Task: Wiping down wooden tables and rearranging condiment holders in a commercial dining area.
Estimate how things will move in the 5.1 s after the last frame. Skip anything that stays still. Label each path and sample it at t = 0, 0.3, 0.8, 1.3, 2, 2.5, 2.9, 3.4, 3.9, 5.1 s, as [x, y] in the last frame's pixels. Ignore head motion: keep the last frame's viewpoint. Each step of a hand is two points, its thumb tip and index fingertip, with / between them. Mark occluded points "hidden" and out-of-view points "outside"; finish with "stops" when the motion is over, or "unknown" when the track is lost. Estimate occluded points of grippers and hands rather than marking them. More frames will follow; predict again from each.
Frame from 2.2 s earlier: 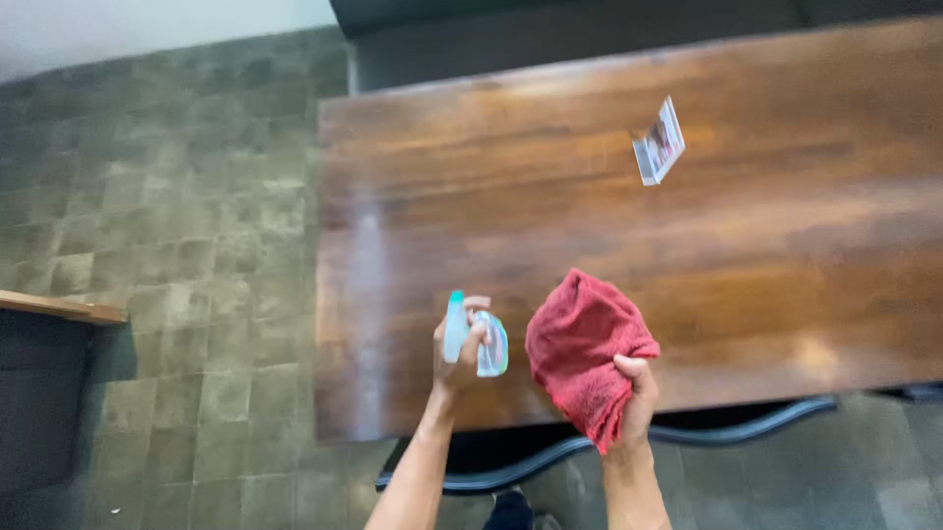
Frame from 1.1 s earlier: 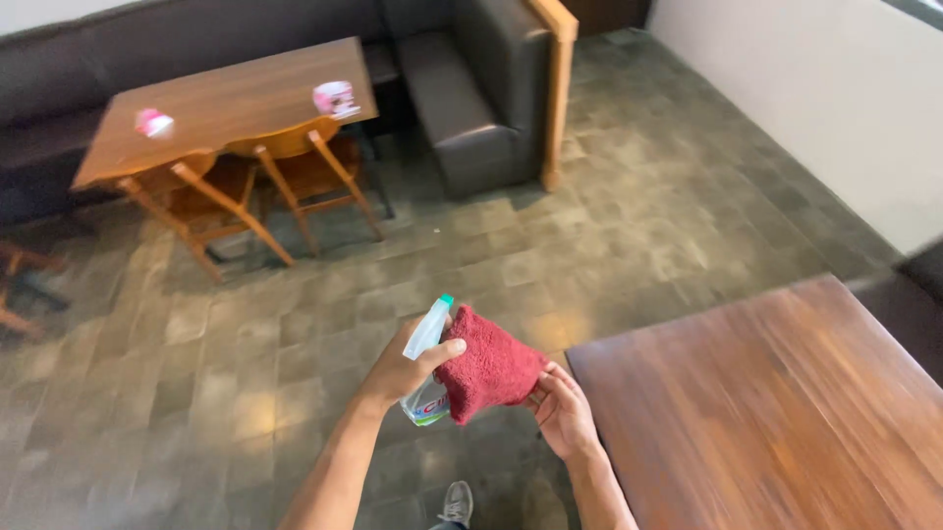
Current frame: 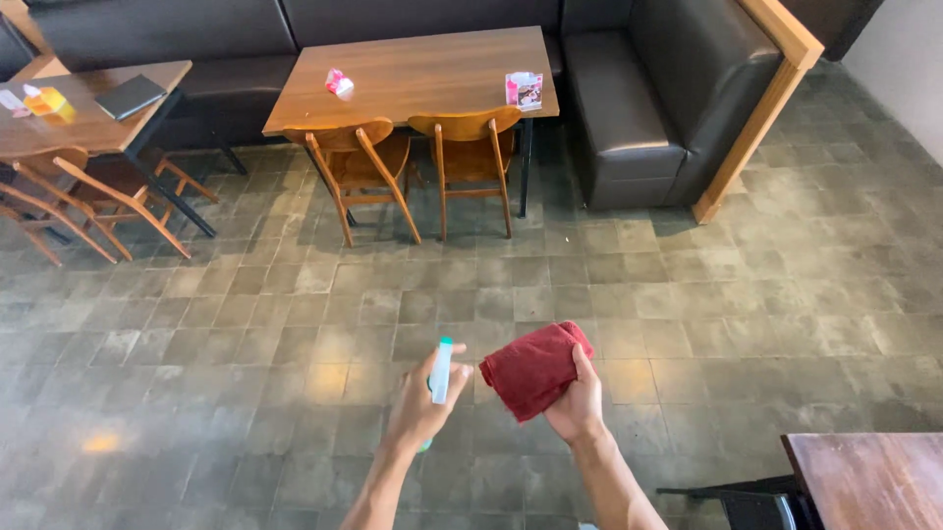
clear spray bottle with green nozzle: [439, 386] [440, 331] [467, 194] [466, 139] [410, 79] [397, 56] [381, 46] [362, 49] [364, 51] [354, 47]
red cleaning cloth: [535, 370] [537, 277] [546, 172] [531, 171] [471, 76] [455, 45] [443, 57] [401, 73] [462, 85] [433, 50]
left hand: [466, 367]/[460, 343] [463, 305]/[465, 290] [483, 160]/[479, 157] [473, 110]/[470, 114] [416, 50]/[416, 63] [398, 36]/[400, 50] [384, 30]/[386, 42] [364, 44]/[367, 48] [367, 49]/[367, 50] [365, 56]/[347, 49]
right hand: [578, 344]/[545, 331] [614, 261]/[549, 244] [599, 157]/[549, 167] [577, 193]/[552, 192] [488, 61]/[475, 62] [466, 32]/[458, 34] [454, 45]/[446, 48] [388, 78]/[390, 68] [460, 82]/[468, 74] [422, 59]/[435, 46]

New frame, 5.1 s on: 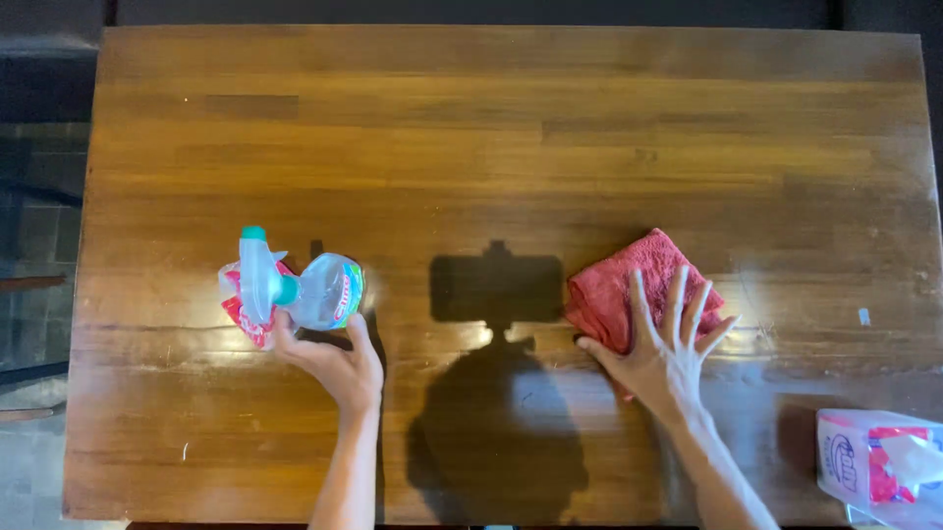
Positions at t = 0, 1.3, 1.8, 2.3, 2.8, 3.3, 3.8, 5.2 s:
clear spray bottle with green nozzle: [305, 289] [366, 144] stops
red cleaning cloth: [637, 299] [478, 323] [485, 47] [675, 108] [593, 251] [486, 403] [789, 309] [862, 76]
left hand: [357, 308]/[275, 305] [374, 220]/[319, 194] [381, 217]/[328, 191] [382, 220]/[331, 194] [382, 228]/[335, 203] [381, 237]/[343, 218] [438, 263]/[410, 229] [687, 188]/[662, 151]
right hand: [589, 336]/[645, 269] [451, 341]/[450, 276] [459, 51]/outside [643, 105]/[685, 67] [581, 293]/[565, 251] [483, 422]/[474, 368] [726, 313]/[758, 280] [844, 91]/[855, 61]

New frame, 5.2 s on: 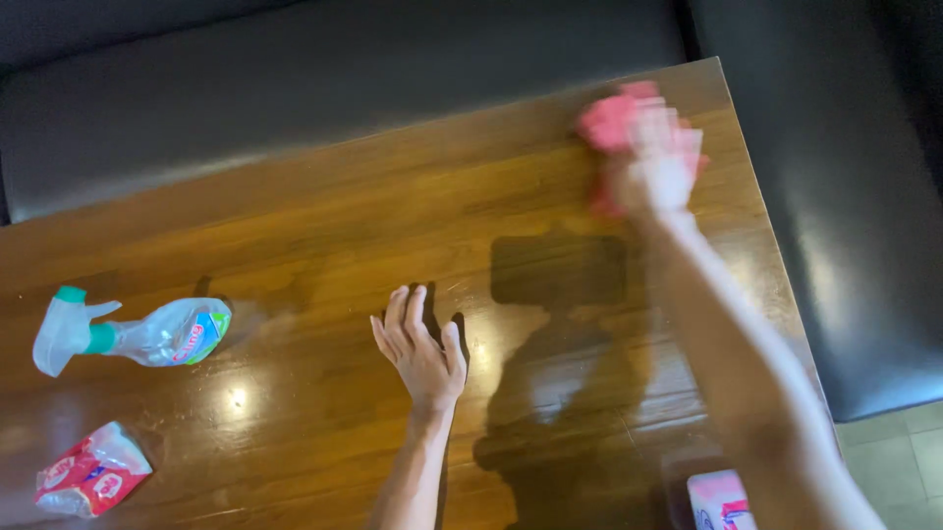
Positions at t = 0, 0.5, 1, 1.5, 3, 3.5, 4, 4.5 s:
red cleaning cloth: [637, 144] [444, 184] [711, 122] [507, 262] [545, 495] stops
clear plastic tissue box: [722, 503] [722, 503] [722, 503] [722, 503] [726, 484] [561, 385] [317, 362] [296, 341]
acrylic table number stand: hidden hidden hidden hidden outside [599, 478] [341, 441] [330, 440]
left hand: [453, 322]/[422, 290] [476, 307]/[432, 273] [471, 304]/[431, 272] [406, 348]/[378, 317] outside/[700, 516] [577, 521]/[490, 428] [257, 430]/[247, 389] [243, 407]/[225, 372]
right hand: [619, 165]/[626, 130] [429, 193]/[423, 145] [669, 134]/[697, 91] [480, 292]/[487, 251] outside [574, 487]/[620, 439] [350, 442]/[341, 406] [359, 475]/[372, 383]

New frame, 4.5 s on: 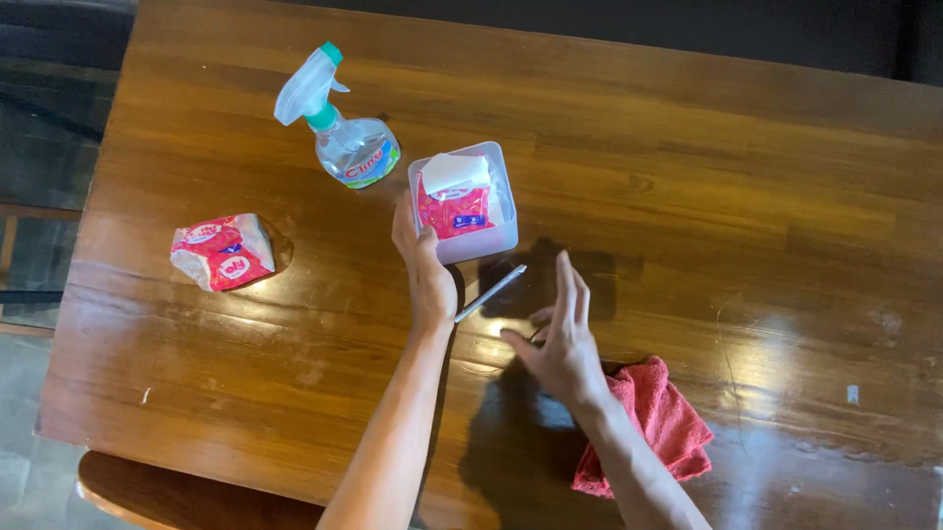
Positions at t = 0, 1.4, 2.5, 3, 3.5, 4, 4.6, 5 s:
red cleaning cloth: [645, 428] [636, 432] [658, 463] [784, 518] [735, 472] [399, 396] [258, 372] [454, 410]
pink soft tissue packet: [222, 252] [222, 252] [222, 252] [222, 252] [222, 252] [222, 252] [227, 248] [401, 319]
clear plastic tissue box: [461, 202] [498, 192] stops
acrylic table number stand: [491, 294] [490, 260] [482, 244] stops
left hand: [425, 230]/[408, 195] [482, 259]/[462, 226] [572, 398]/[568, 368] [584, 465]/[582, 436] [445, 473]/[444, 457] [255, 375]/[224, 357] [163, 261]/[160, 260] [328, 317]/[322, 313]
right hand: [500, 339]/[560, 256] [604, 413]/[645, 363] [646, 492]/[687, 462] outside [716, 511]/[732, 471] [345, 439]/[330, 394] [203, 397]/[192, 361] [386, 414]/[409, 379]

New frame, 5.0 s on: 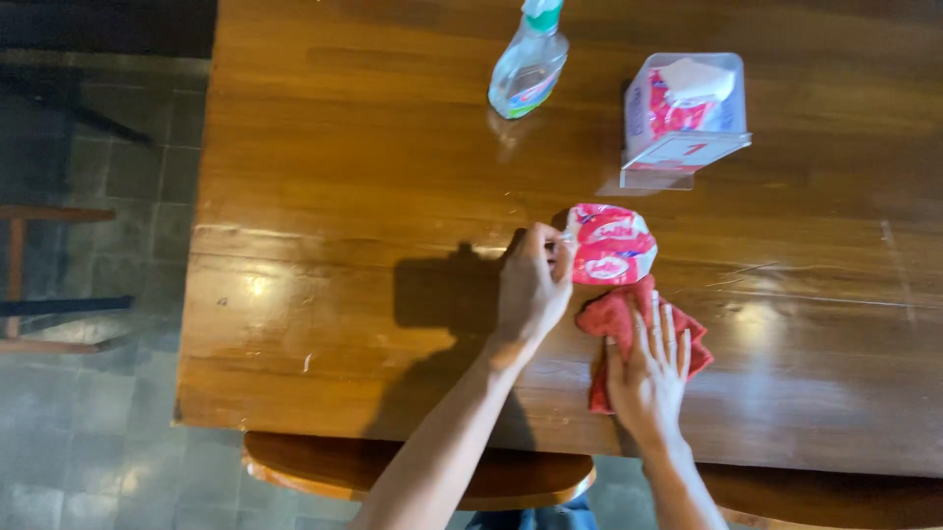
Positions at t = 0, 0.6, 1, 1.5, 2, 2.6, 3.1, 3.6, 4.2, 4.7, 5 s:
clear spray bottle with green nozzle: [529, 62] [529, 62] [529, 62] [420, 222] [345, 345] [241, 337] [267, 328] [301, 278] [107, 331] [79, 319] [130, 295]
red cleaning cloth: [639, 340] [653, 326] [594, 298] [583, 286] [631, 332] [342, 330] [648, 363] [281, 394] [266, 412] [171, 244] [340, 300]
pink soft tissue packet: [607, 244] [570, 188] [581, 166] stops
left hand: [568, 239]/[556, 238] [550, 185]/[535, 184] [564, 28]/outside [450, 187]/[455, 164] [419, 362]/[395, 361] [208, 328]/[213, 314] [230, 319]/[225, 305] [254, 288]/[252, 283] outside outside [9, 290]/[13, 285]
right hand: [611, 341]/[635, 301] [614, 333]/[642, 289] [560, 316]/[565, 266] [559, 303]/[565, 255] [606, 325]/[634, 288] [317, 346]/[306, 303] [612, 359]/[641, 327] [256, 445]/[243, 397] [241, 441]/[238, 388] [126, 256]/[138, 208] [315, 301]/[325, 265]

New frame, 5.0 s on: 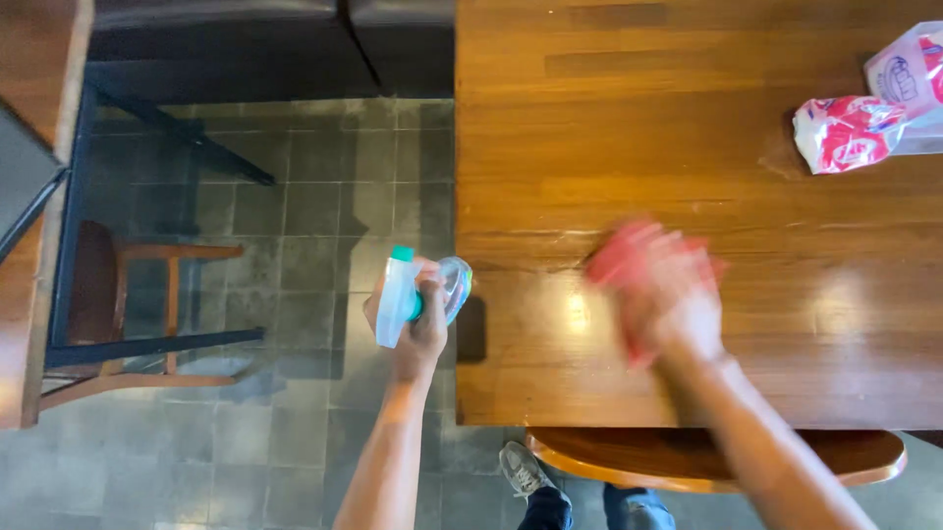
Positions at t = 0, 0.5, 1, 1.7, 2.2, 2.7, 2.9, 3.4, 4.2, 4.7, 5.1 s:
clear spray bottle with green nozzle: [424, 294] [533, 163] [579, 9] outside outside outside outside outside outside outside [554, 46]
red cleaning cloth: [648, 280] [648, 327] [735, 63] [656, 18] [713, 62] outside outside [648, 86] [608, 123] [544, 105] [746, 200]
left hand: [425, 276]/[429, 272] [540, 142]/[541, 138] outside outside outside outside outside outside outside outside [565, 23]/[566, 28]
right hand: [615, 284]/[624, 247] [646, 333]/[635, 294] [711, 56]/[744, 25] [628, 41]/outside [703, 73]/[723, 33] outside [472, 18]/outside [625, 124]/[634, 73] [589, 146]/[590, 100] [520, 120]/[533, 75] [714, 211]/[737, 178]

